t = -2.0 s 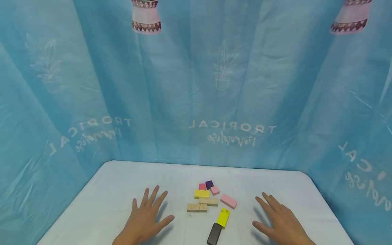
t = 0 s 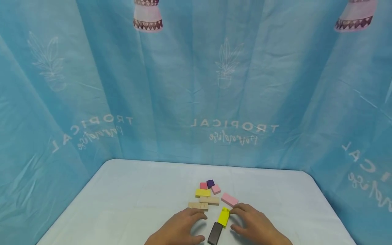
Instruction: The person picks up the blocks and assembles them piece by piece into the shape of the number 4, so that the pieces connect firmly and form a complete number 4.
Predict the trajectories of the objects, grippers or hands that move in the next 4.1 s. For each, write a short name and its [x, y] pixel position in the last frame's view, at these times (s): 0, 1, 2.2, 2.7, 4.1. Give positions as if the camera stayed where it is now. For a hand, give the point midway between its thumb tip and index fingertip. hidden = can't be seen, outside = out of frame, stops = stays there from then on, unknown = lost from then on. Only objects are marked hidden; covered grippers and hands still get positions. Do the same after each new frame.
left hand: [202, 228] [210, 236] [208, 236] [210, 243] outside

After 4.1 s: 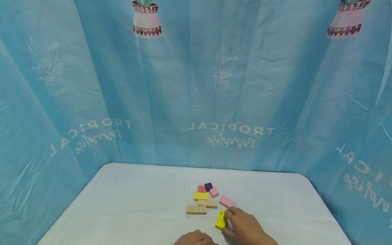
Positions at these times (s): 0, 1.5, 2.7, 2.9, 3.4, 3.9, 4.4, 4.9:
left hand: outside outside [208, 243] [207, 237] [203, 219] [199, 203] [201, 198] [199, 189]

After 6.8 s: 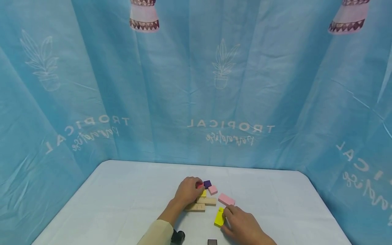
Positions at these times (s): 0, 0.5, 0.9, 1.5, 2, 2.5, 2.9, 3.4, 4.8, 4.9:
bright lemon-yellow block: [220, 217] [216, 219] [213, 222] [213, 226] [213, 227] stops
right hand: [218, 223] [214, 224] [211, 228] [210, 232] [209, 232] [207, 239] [206, 244] stops

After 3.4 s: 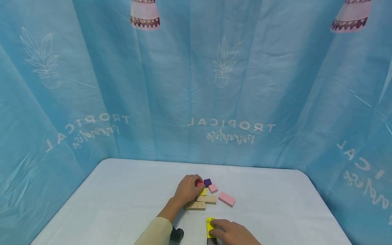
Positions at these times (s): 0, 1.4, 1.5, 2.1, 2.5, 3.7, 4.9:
small coral-red square block: [200, 184] [200, 183] [200, 183] [201, 184] [201, 183] [204, 185] [210, 207]
left hand: [199, 183] [198, 182] [198, 182] [199, 183] [199, 183] [202, 186] [209, 207]

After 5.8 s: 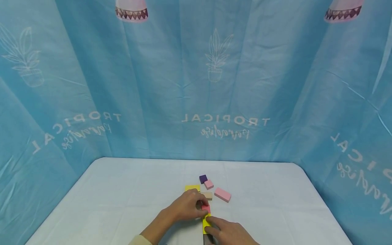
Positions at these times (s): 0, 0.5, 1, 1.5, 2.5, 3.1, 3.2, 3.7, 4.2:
left hand: [205, 209] [205, 209] [205, 209] [204, 209] [195, 188] [190, 188] stops

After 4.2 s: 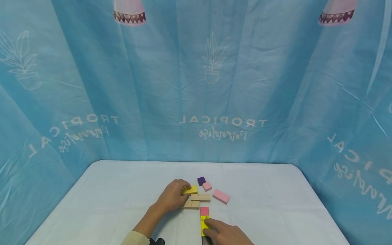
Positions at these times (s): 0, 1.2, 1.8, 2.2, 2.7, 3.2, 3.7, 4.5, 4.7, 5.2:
golden-yellow rectangular block: [190, 190] [190, 197] [190, 210] [191, 215] [192, 216] [191, 214] [192, 213] [192, 212] [192, 213] [195, 215]
left hand: [186, 191] [186, 198] [188, 211] [188, 216] [189, 218] [188, 215] [189, 214] [190, 212] [192, 213] [197, 222]

